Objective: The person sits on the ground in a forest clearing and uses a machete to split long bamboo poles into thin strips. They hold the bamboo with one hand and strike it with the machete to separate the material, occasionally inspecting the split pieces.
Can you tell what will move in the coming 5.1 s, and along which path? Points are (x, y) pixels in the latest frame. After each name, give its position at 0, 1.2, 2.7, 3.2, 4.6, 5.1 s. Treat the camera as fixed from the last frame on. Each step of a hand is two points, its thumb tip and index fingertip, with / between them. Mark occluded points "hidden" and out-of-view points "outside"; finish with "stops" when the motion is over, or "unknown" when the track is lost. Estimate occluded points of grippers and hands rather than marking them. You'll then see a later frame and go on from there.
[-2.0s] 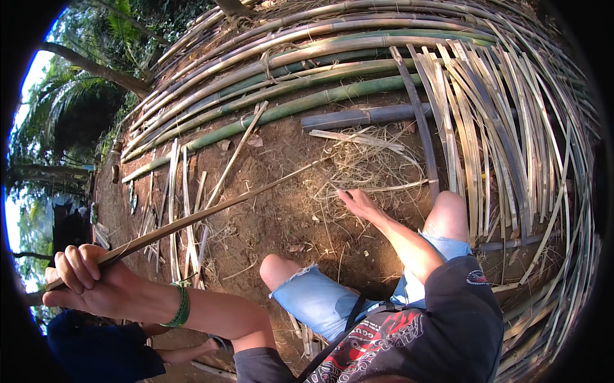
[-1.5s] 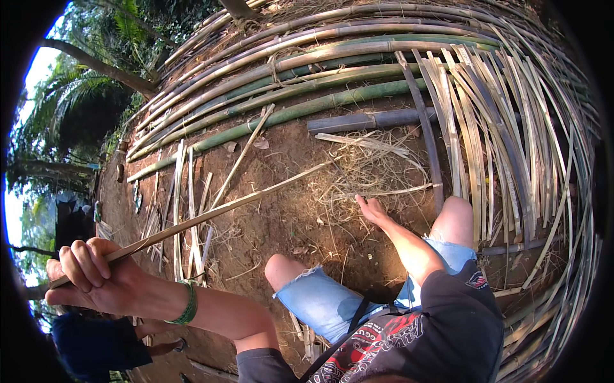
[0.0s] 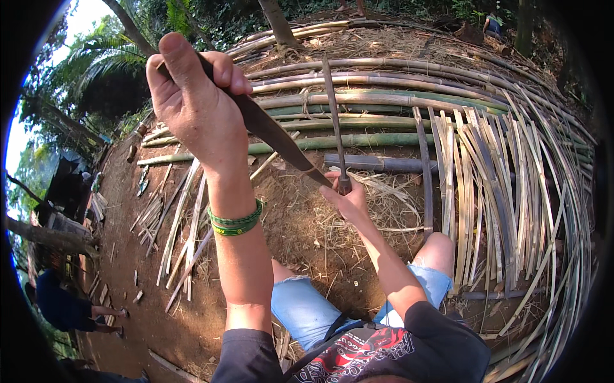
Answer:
dark-skinned bamboo strip: (269, 132) (276, 182) (296, 206) (313, 199) (269, 196) (265, 208)
machete: (336, 129) (374, 156) (323, 228) (335, 231) (342, 231) (316, 220)
left hand: (167, 42)/(194, 64) (191, 205)/(208, 200) (247, 227)/(280, 210) (253, 212)/(285, 200) (200, 194)/(237, 184) (189, 222)/(227, 205)
right hand: (322, 190)/(334, 193) (370, 162)/(365, 173) (352, 261)/(358, 274) (355, 258)/(358, 272) (353, 251)/(359, 267) (330, 255)/(336, 265)

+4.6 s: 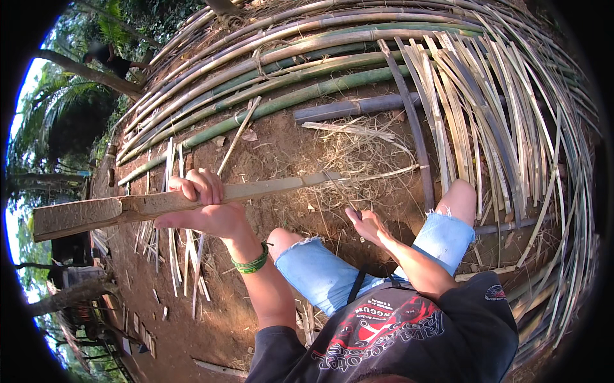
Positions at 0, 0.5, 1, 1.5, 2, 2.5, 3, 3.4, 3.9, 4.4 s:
dark-skinned bamboo strip: (230, 192) (232, 206) (233, 220) (245, 223) (253, 219) (257, 223) (257, 216) (234, 184) (247, 251) (242, 240)
machete: (336, 190) (303, 186) (287, 201) (306, 196) (354, 189) (307, 194) (349, 189) (356, 188) (303, 205) (322, 194)
left hand: (152, 223)/(191, 190) (155, 256)/(190, 217) (168, 272)/(199, 228) (177, 282)/(209, 234) (178, 279)/(212, 230) (187, 266)/(217, 248) (190, 251)/(216, 240) (155, 199)/(186, 184) (180, 318)/(220, 288) (174, 308)/(210, 277)
right hand: (352, 209)/(363, 223) (328, 222)/(337, 229) (330, 229)/(343, 233) (342, 215)/(352, 224) (364, 207)/(372, 222) (340, 225)/(349, 229) (364, 220)/(371, 223) (360, 217)/(371, 223) (331, 241)/(345, 241) (345, 230)/(352, 231)

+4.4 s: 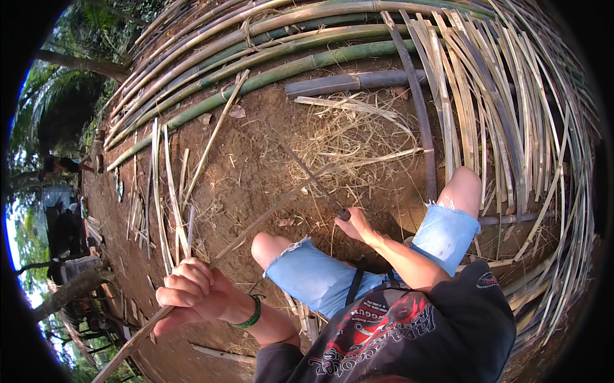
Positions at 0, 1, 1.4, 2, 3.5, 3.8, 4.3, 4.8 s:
dark-skinned bamboo strip: (223, 254) (217, 248) (192, 225) (190, 191) (199, 186) (204, 188) (202, 162) (194, 176)
machete: (315, 179) (315, 195) (351, 176) (311, 173) (319, 163) (320, 168) (354, 174) (279, 160)
left hand: (158, 336)/(191, 300) (150, 321)/(185, 289) (121, 272)/(149, 234) (102, 209)/(133, 186) (103, 213)/(138, 171) (105, 211)/(141, 172) (93, 186)/(130, 141) (101, 202)/(133, 183)
right hand: (340, 218)/(347, 219) (346, 227)/(353, 223) (367, 207)/(374, 211) (329, 213)/(342, 217) (331, 212)/(338, 216) (338, 210)/(346, 214) (360, 203)/(367, 207) (300, 211)/(309, 213)

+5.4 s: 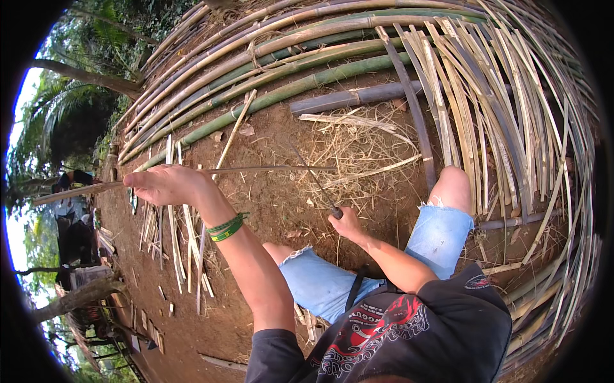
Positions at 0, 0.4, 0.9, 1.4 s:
dark-skinned bamboo strip: (213, 170) (193, 173) (188, 137) (191, 131)
machete: (314, 178) (351, 180) (359, 180) (359, 179)
left hand: (123, 182)/(150, 180) (124, 184)/(144, 164) (131, 133)/(157, 116) (135, 121)/(165, 107)
right hand: (334, 216)/(340, 218) (363, 212)/(368, 213) (369, 207)/(371, 211) (369, 206)/(372, 210)

